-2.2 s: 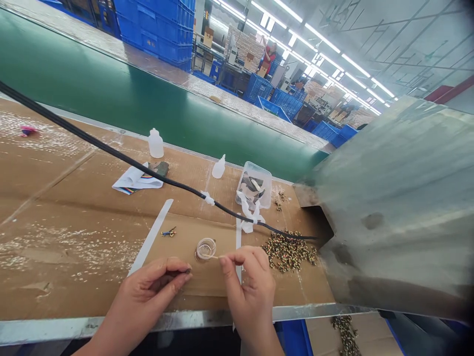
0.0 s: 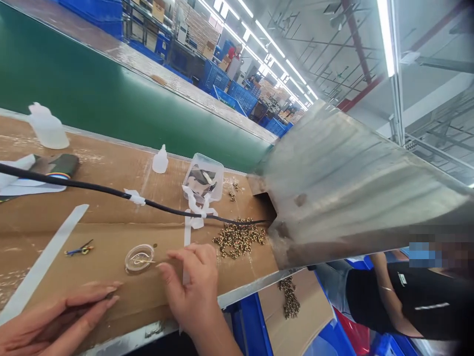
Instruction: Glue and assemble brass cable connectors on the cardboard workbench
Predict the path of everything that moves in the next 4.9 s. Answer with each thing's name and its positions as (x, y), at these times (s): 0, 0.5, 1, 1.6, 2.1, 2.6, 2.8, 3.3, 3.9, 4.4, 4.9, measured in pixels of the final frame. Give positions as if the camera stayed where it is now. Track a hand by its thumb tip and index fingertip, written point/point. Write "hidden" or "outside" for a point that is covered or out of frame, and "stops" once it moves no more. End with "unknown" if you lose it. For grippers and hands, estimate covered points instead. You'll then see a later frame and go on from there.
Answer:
small dark blue connector sleeve: hidden hidden (125, 312) (128, 312) (126, 301) (125, 304) (125, 305) (124, 309) (126, 314) (125, 316) (128, 318)
small brass connector: hidden (224, 255) (194, 277) (122, 335) hidden hidden hidden hidden hidden hidden hidden
small brass connector: hidden hidden hidden hidden hidden hidden (233, 248) (222, 258) (135, 307) (133, 308) (135, 313)
right hand: (167, 264)/(169, 257) (227, 257)/(224, 257) (199, 271)/(197, 278) (145, 299)/(146, 301) (153, 291)/(154, 289) (201, 268)/(199, 266) (233, 250)/(231, 252) (220, 258)/(221, 260) (137, 309)/(141, 306) (134, 312)/(138, 314) (138, 312)/(137, 321)

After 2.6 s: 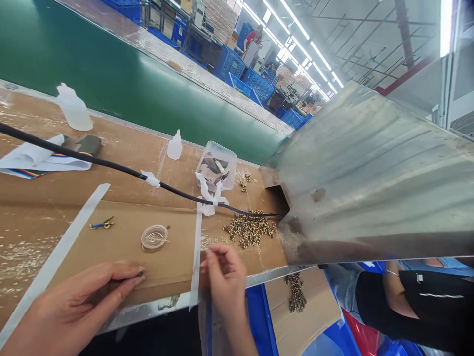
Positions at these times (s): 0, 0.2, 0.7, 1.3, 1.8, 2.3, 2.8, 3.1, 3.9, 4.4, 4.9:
small dark blue connector sleeve: (141, 276) (140, 277) (140, 280) (141, 285) (140, 286) (143, 288) (142, 295) stops
small brass connector: hidden (242, 237) (231, 245) (149, 280) (147, 280) (149, 284) (148, 290) stops
right hand: (211, 252)/(209, 250) (242, 239)/(240, 240) (228, 245)/(230, 247) (151, 282)/(154, 279) (148, 284)/(152, 286) (152, 284)/(151, 292) (150, 290)/(151, 301) stops

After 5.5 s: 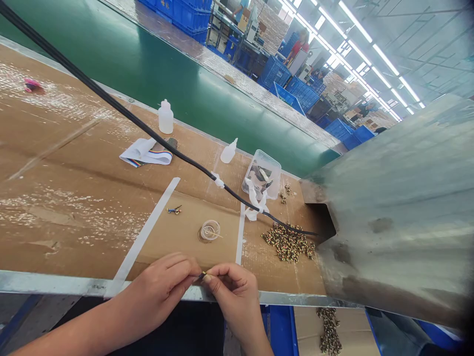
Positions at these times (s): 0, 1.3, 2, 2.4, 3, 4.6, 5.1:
small dark blue connector sleeve: (199, 277) (200, 277) (202, 280) (202, 279) (159, 218) (163, 206) (163, 206)
small brass connector: (204, 274) (204, 273) (207, 274) (206, 274) (164, 218) (168, 204) (168, 204)
left hand: (191, 273)/(198, 284) (191, 274)/(200, 281) (208, 278)/(200, 287) (212, 278)/(200, 299) (161, 225)/(158, 221) outside/(7, 244) outside
right hand: (206, 276)/(205, 282) (206, 276)/(206, 280) (213, 280)/(209, 272) (212, 278)/(206, 278) (241, 268)/(236, 264) unknown

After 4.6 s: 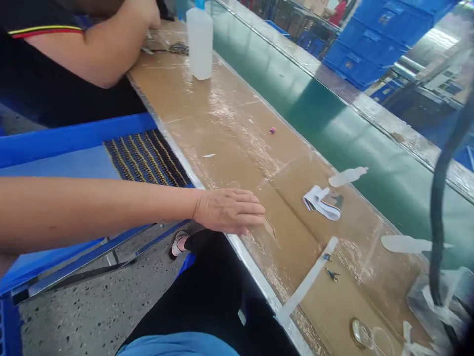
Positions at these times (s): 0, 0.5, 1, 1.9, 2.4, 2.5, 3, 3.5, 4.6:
left hand: (249, 237)/(263, 233) (235, 224)/(253, 213) (240, 210)/(251, 206) (235, 215)/(252, 206) (237, 216)/(251, 205) (238, 216)/(249, 206) (235, 219)/(249, 209) (235, 213)/(244, 210) (238, 206)/(248, 197)

